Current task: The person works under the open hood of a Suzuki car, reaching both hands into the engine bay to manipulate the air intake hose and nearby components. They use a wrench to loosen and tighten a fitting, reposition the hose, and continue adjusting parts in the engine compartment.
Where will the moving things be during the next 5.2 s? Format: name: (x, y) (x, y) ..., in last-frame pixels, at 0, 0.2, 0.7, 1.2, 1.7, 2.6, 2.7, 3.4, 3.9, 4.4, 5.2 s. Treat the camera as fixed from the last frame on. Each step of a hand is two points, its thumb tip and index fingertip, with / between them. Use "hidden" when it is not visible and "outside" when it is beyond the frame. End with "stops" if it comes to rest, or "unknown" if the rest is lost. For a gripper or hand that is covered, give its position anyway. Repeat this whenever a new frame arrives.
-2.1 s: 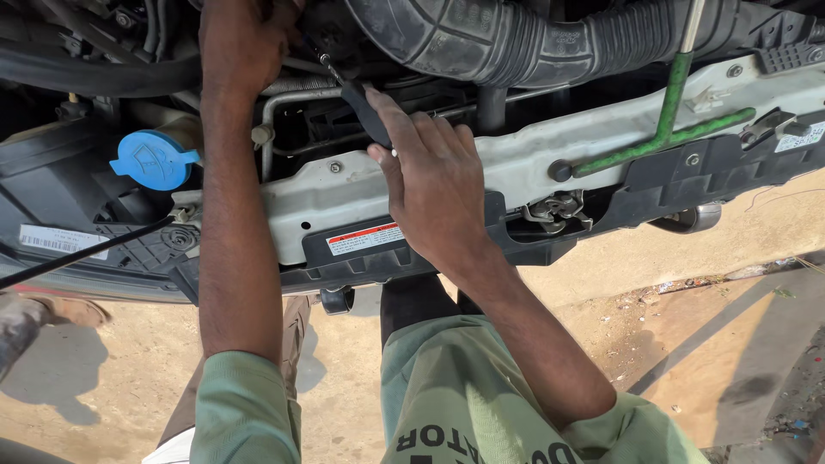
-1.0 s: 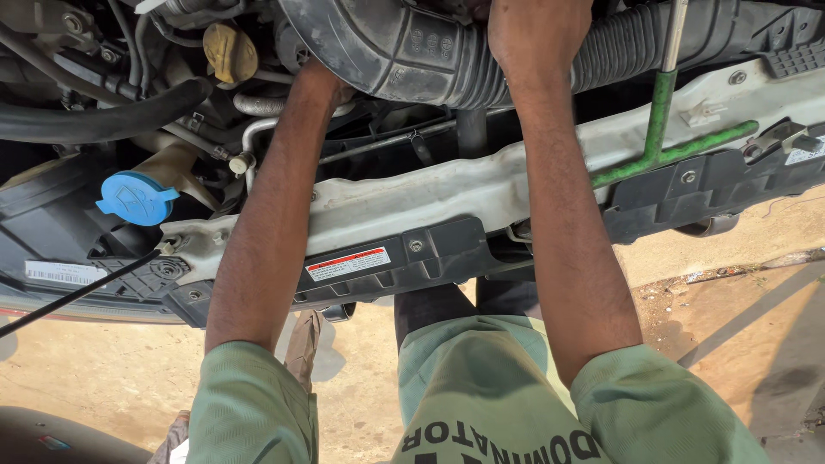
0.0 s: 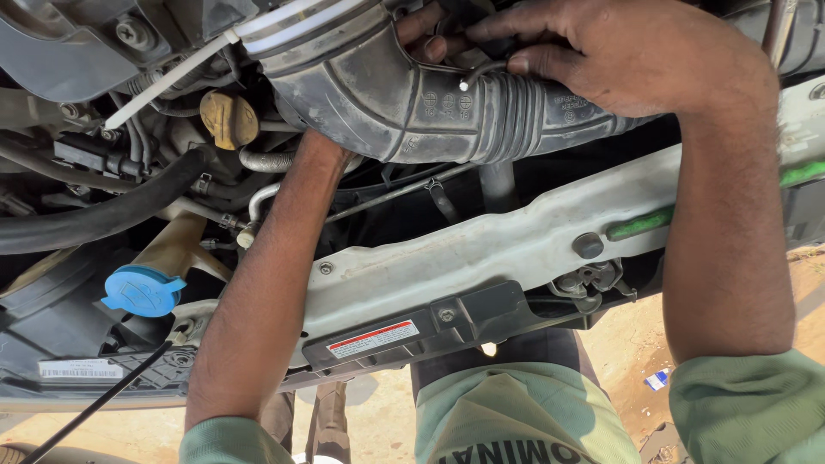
small bent metal wrench: (485, 70) (504, 70) (502, 67) (509, 67) (462, 41) (515, 35) (513, 36) outside outside (530, 26) (517, 56)
right hand: (514, 62)/(491, 35) (528, 65)/(504, 49) (533, 63)/(512, 40) (533, 62)/(508, 39) (497, 63)/(519, 24) (469, 25)/(472, 23) (466, 24)/(469, 23) (461, 26)/(460, 20) (490, 41)/(510, 39) (475, 8)/(486, 19) (508, 14)/(531, 23)

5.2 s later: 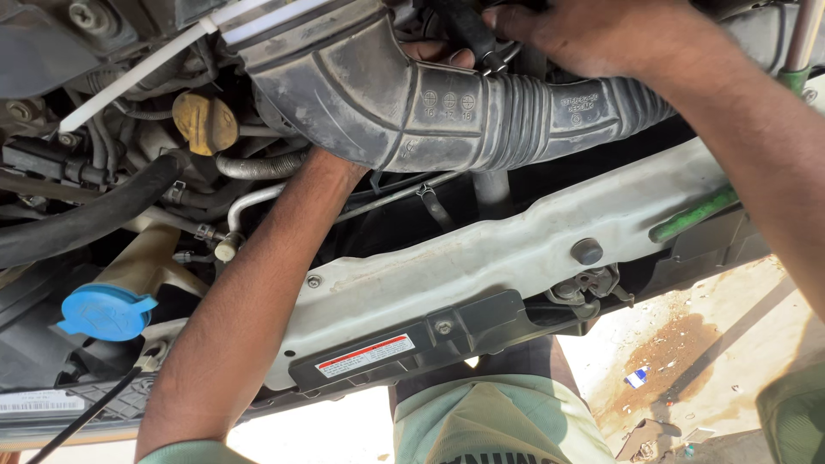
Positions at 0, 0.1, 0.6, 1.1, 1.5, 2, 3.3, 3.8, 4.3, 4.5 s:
small bent metal wrench: (507, 58) (504, 64) (506, 67) (508, 69) (510, 72) (497, 68) hidden hidden (503, 32) (466, 49)
left hand: (366, 68)/(386, 87) (368, 65)/(390, 84) (378, 53)/(400, 78) (378, 51)/(400, 84) (453, 51)/(447, 84) (469, 31)/(455, 71) (461, 34)/(443, 60) (494, 32)/(480, 26) (421, 58)/(450, 21) (445, 53)/(447, 9)
right hand: (498, 15)/(520, 25) (485, 17)/(527, 33) (477, 68)/(481, 57) (487, 56)/(491, 51) (480, 54)/(482, 51) (477, 56)/(494, 43) (477, 58)/(528, 70) (521, 58)/(531, 47) (480, 50)/(487, 28) (470, 58)/(478, 26)

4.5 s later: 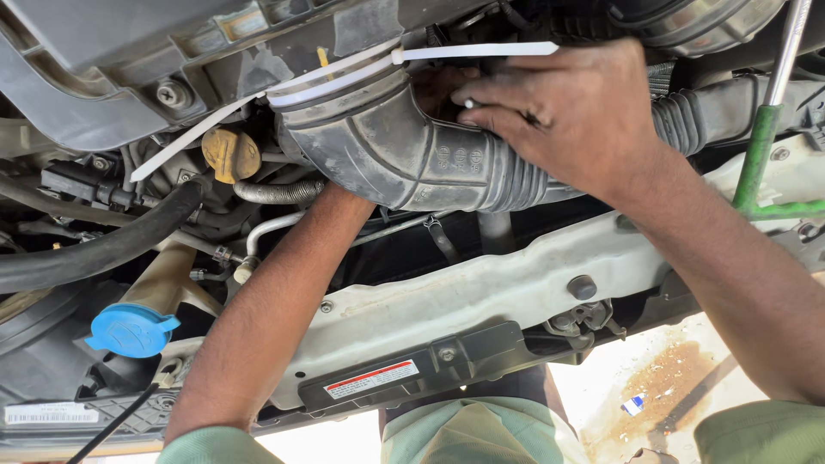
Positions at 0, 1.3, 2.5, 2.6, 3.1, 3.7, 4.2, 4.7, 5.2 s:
small bent metal wrench: (470, 103) hidden hidden hidden hidden hidden hidden (539, 57) (502, 83)
left hand: (450, 97)/(453, 58) (433, 95)/(427, 44) (426, 97)/(430, 89) (422, 101)/(427, 97) (481, 141)/(469, 137) (397, 87)/(388, 83) (409, 93)/(401, 88) (450, 127)/(442, 114) (431, 135)/(422, 123)
right hand: (474, 111)/(482, 85) (461, 94)/(464, 69) (506, 90)/(529, 94) (501, 93)/(523, 92) (494, 93)/(534, 66) (477, 112)/(512, 84) (497, 112)/(516, 63) (519, 104)/(545, 64) (514, 82)/(499, 86)

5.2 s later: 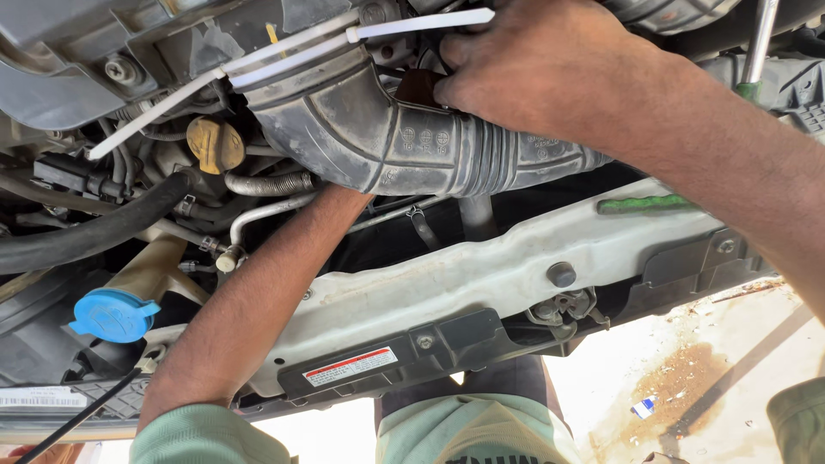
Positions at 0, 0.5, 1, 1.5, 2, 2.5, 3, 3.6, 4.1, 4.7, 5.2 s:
small bent metal wrench: (487, 74) (459, 97) (445, 98) (455, 103) hidden hidden hidden (510, 76) (510, 72) (481, 74) (494, 90)
left hand: (422, 130)/(414, 118) (432, 91)/(424, 75) (414, 73)/(409, 55) (410, 76)/(406, 56) (408, 80)/(407, 57) (416, 83)/(419, 56) (418, 109)/(417, 83) (441, 114)/(445, 84) (447, 108)/(445, 79) (435, 94)/(431, 67) (444, 103)/(442, 76)
right hand: (495, 70)/(480, 75) (481, 105)/(497, 105) (470, 98)/(508, 87) (473, 110)/(511, 107) (471, 111)/(504, 110) (478, 113)/(500, 92) (508, 80)/(494, 58) (501, 100)/(501, 63) (504, 53)/(535, 57) (471, 94)/(481, 70) (480, 96)/(552, 122)

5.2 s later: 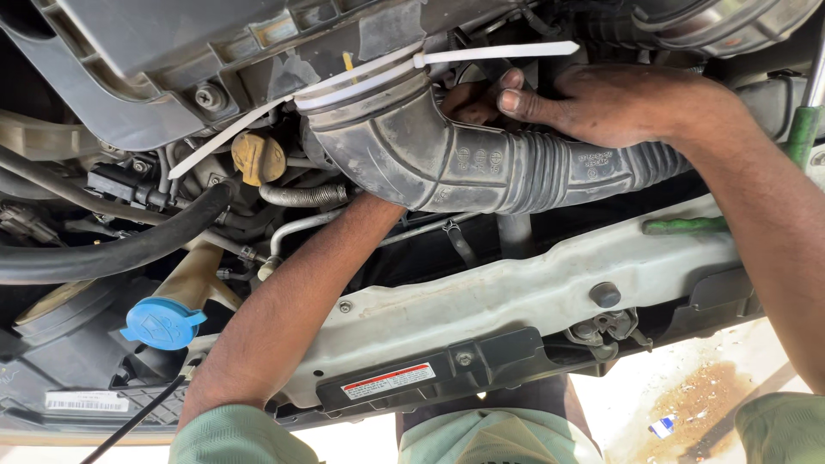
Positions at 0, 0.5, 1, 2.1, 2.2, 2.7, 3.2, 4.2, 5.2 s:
small bent metal wrench: (531, 106) (536, 116) (530, 117) (511, 111) (498, 121) (498, 133) hidden hidden (462, 116)
left hand: (475, 117)/(473, 91) (470, 125)/(468, 98) (463, 131)/(462, 103) (444, 116)/(444, 90) (444, 116)/(444, 88) (445, 125)/(446, 94) (461, 138)/(461, 110) (439, 123)/(457, 108) (451, 110)/(450, 87)
right hand: (514, 112)/(584, 137) (518, 98)/(548, 87) (508, 100)/(523, 93) (507, 103)/(527, 113) (505, 113)/(539, 118) (492, 121)/(555, 112) (503, 138)/(542, 97) (514, 80)/(532, 67) (480, 117)/(492, 115)

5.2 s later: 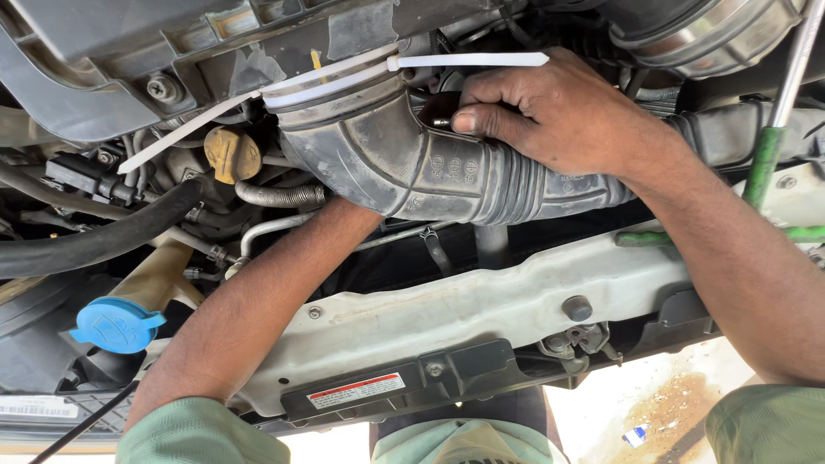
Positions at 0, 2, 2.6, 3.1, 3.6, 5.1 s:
left hand: (434, 117)/(435, 93) (470, 123)/(484, 65) (472, 84)/(476, 15) (467, 80)/(472, 12) (459, 77)/(456, 6) (469, 71)/(467, 2)
right hand: (460, 125)/(473, 123) outside/(561, 19) (470, 92)/(497, 92) (463, 80)/(464, 83) (457, 73)/(465, 87) (454, 76)/(472, 83)

